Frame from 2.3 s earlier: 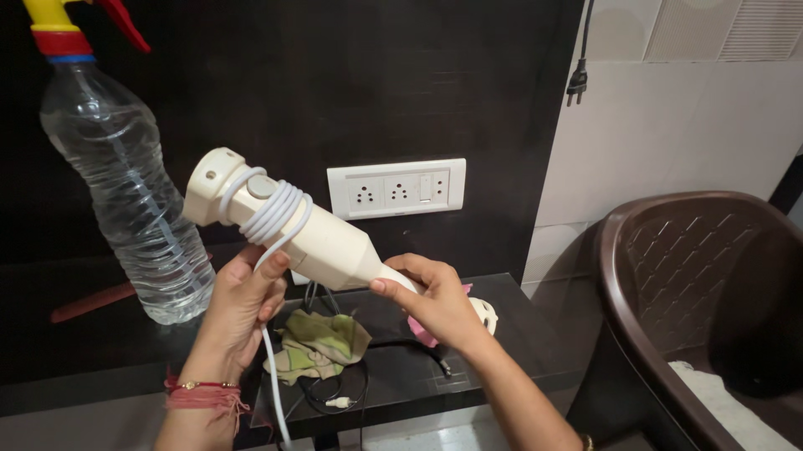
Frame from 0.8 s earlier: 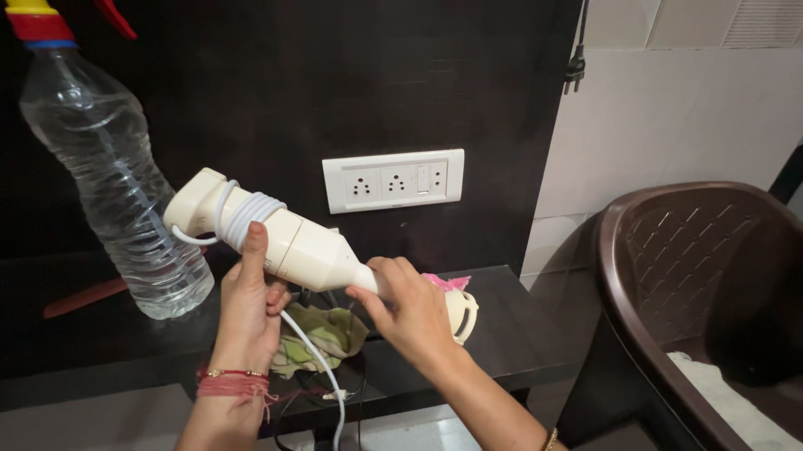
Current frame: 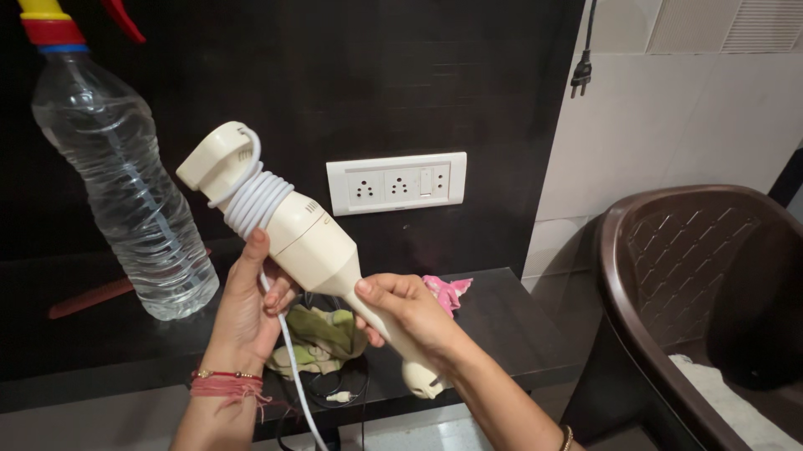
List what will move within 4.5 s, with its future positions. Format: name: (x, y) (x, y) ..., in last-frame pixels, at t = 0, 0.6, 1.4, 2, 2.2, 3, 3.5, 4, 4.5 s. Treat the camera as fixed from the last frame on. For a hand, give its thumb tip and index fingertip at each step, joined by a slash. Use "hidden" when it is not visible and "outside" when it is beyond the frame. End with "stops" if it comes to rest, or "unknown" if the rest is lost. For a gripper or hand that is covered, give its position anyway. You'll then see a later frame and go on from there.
cream hand blender with white cord: (319, 256) (330, 262) (337, 257) (326, 276) (330, 271) (315, 276) (317, 279) (326, 281) (326, 265)
left hand: (251, 234)/(287, 247) (277, 230)/(297, 251) (281, 245)/(294, 262) (280, 260)/(288, 250) (279, 254)/(289, 247) (255, 241)/(279, 243) (246, 254)/(292, 243) (276, 249)/(294, 230) (298, 251)/(295, 226)
right hand: (363, 283)/(351, 303) (349, 323)/(349, 316) (358, 292)/(360, 284) (358, 298)/(355, 319) (364, 295)/(356, 320) (334, 314)/(346, 294) (356, 303)/(344, 328) (336, 339)/(349, 300) (343, 302)/(337, 294)

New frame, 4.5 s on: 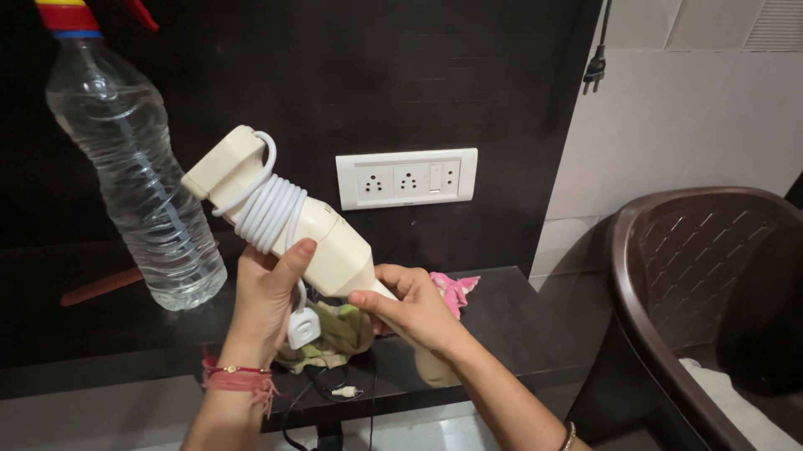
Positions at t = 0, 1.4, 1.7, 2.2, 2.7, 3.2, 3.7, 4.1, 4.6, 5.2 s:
cream hand blender with white cord: (336, 258) (310, 274) (277, 266) (271, 265) (267, 267) (241, 273) (170, 283) (78, 277) outside outside
pink cloth: (450, 293) (450, 293) (450, 293) (446, 314) (441, 286) (405, 279) (410, 285) (404, 315) stops
clear spray bottle with yellow and red trigger: (128, 157) (128, 157) (128, 157) (128, 157) (128, 157) (128, 157) (128, 157) (128, 157) (128, 157) (158, 146)
left hand: (309, 243)/(307, 219) (305, 245)/(295, 231) (280, 239)/(246, 224) (269, 238)/(224, 219) (259, 241)/(219, 221) (220, 244)/(190, 231) (125, 252)/(122, 248) (5, 246)/(14, 245) outside outside
right hand: (353, 296)/(347, 288) (353, 277)/(346, 297) (394, 273)/(394, 269) (438, 278)/(441, 272) (438, 283)/(443, 265) (415, 269)/(411, 261) (418, 279)/(423, 267) (351, 217)/(363, 213) (142, 92)/(227, 56) (153, 59)/(190, 33)

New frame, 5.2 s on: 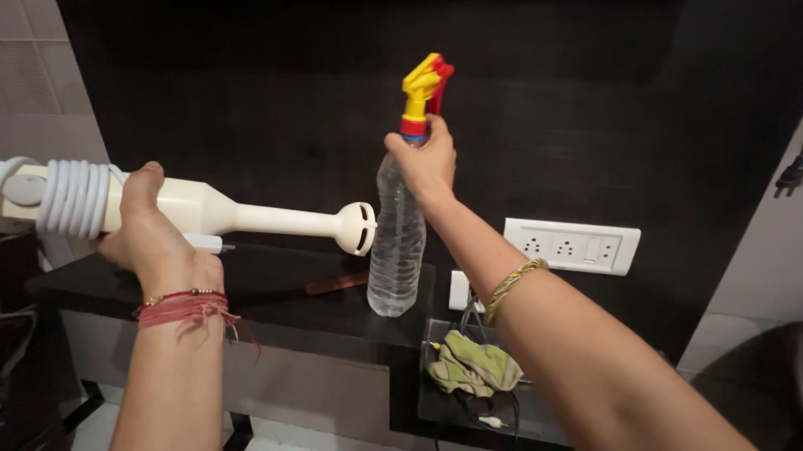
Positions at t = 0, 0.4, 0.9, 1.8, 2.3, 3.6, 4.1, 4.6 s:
cream hand blender with white cord: (186, 208) (232, 199) (352, 207) (326, 281) (344, 297) (362, 286) (368, 288) (376, 286)
clear spray bottle with yellow and red trigger: (404, 203) (472, 219) (651, 336) (650, 381) (637, 387) (622, 400) (626, 399) (615, 391)
left hand: (155, 171)/(114, 175) (202, 166)/(171, 170) (330, 176)/(313, 183) (330, 251)/(344, 270) (325, 270)/(307, 268) (363, 258)/(309, 246) (365, 260)/(324, 244) (377, 268)/(333, 245)
right hand: (394, 138)/(417, 121) (480, 137)/(487, 125) (609, 263)/(603, 248) (553, 311)/(553, 294) (540, 348)/(538, 333) (522, 368)/(530, 357) (526, 364)/(538, 357) (519, 355)/(530, 344)

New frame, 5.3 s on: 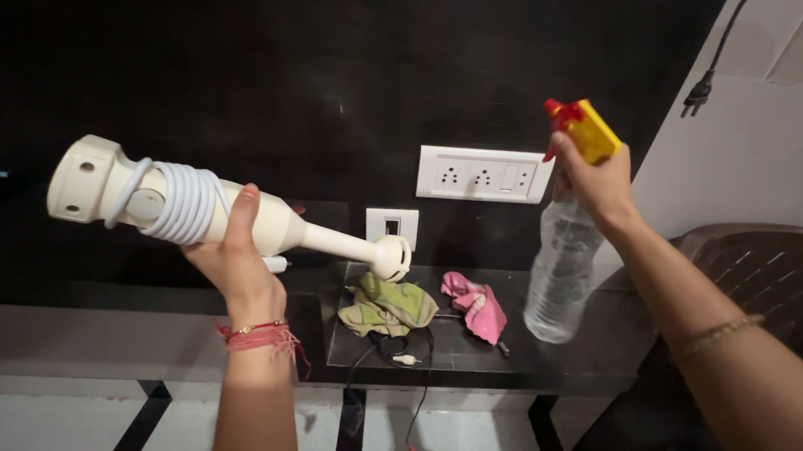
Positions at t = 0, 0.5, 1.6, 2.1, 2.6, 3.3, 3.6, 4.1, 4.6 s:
cream hand blender with white cord: (261, 222) (268, 226) (285, 236) (308, 236) (285, 250) (300, 237) (299, 243) (301, 249) (289, 248)
pink cloth: (477, 306) (477, 306) (386, 246) (398, 305) (362, 280) (386, 288) (337, 260) (378, 279) (406, 278)
clear spray bottle with yellow and red trigger: (568, 236) (558, 219) (559, 230) stops
left hand: (253, 192)/(202, 182) (260, 194)/(203, 184) (281, 204)/(220, 192) (305, 209)/(275, 190) (267, 216)/(221, 210) (283, 209)/(253, 195) (285, 211)/(257, 201) (283, 216)/(251, 208) (268, 216)/(239, 212)
right hand: (554, 138)/(560, 148) (562, 137)/(606, 117) (412, 264)/(412, 236) (374, 314)/(355, 298) (379, 291)/(373, 260) (359, 295)/(366, 271) (336, 276)/(343, 249) (388, 297)/(390, 259) (416, 304)/(417, 261)

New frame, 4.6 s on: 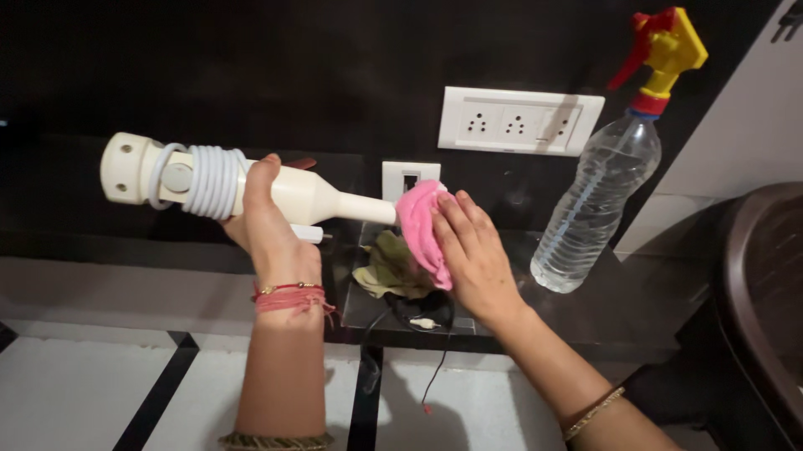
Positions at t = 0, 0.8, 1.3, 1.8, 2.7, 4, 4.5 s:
cream hand blender with white cord: (299, 195) (289, 192) (292, 199) (310, 190) (305, 189) (329, 201) (313, 186)
pink cloth: (424, 231) (400, 223) (421, 231) (445, 243) (425, 237) (437, 243) (450, 260)
left hand: (273, 160)/(244, 156) (275, 158)/(248, 146) (261, 162)/(254, 160) (295, 161)/(262, 142) (282, 155)/(261, 139) (314, 164)/(269, 155) (287, 169)/(277, 130)
right hand: (434, 258)/(436, 212) (410, 249)/(410, 228) (419, 250)/(423, 207) (449, 206)/(433, 216) (428, 263)/(427, 209) (391, 244)/(407, 227) (386, 275)/(396, 252)

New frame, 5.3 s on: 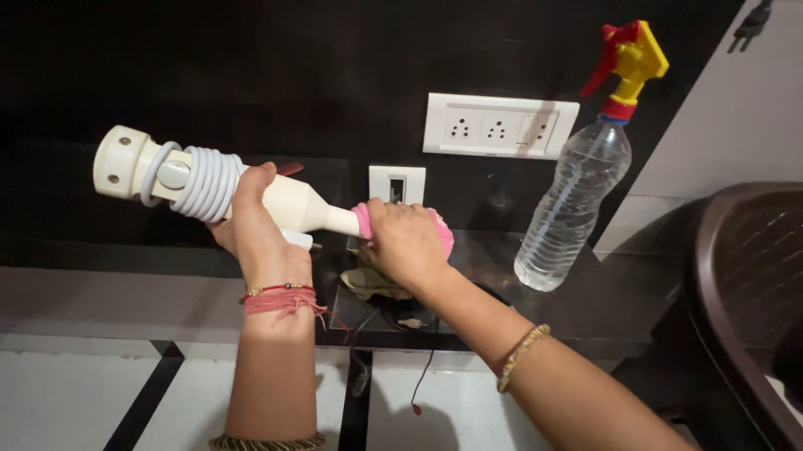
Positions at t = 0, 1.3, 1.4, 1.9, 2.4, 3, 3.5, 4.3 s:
cream hand blender with white cord: (289, 205) (286, 202) (286, 201) (290, 197) (270, 198) (269, 196) (280, 195) (270, 199)
pink cloth: (404, 225) (462, 235) (470, 237) (427, 242) (428, 201) (427, 199) (425, 238) (464, 220)
left hand: (266, 167)/(228, 158) (266, 177)/(252, 159) (263, 178)/(247, 160) (269, 170)/(246, 159) (234, 167)/(234, 167) (234, 170)/(239, 165) (251, 170)/(244, 159) (238, 170)/(243, 166)
right hand: (364, 241)/(373, 216) (464, 203)/(450, 210) (463, 200)/(447, 207) (427, 196)/(423, 203) (434, 180)/(433, 166) (430, 175)/(432, 165) (431, 185)/(429, 188) (492, 192)/(486, 191)

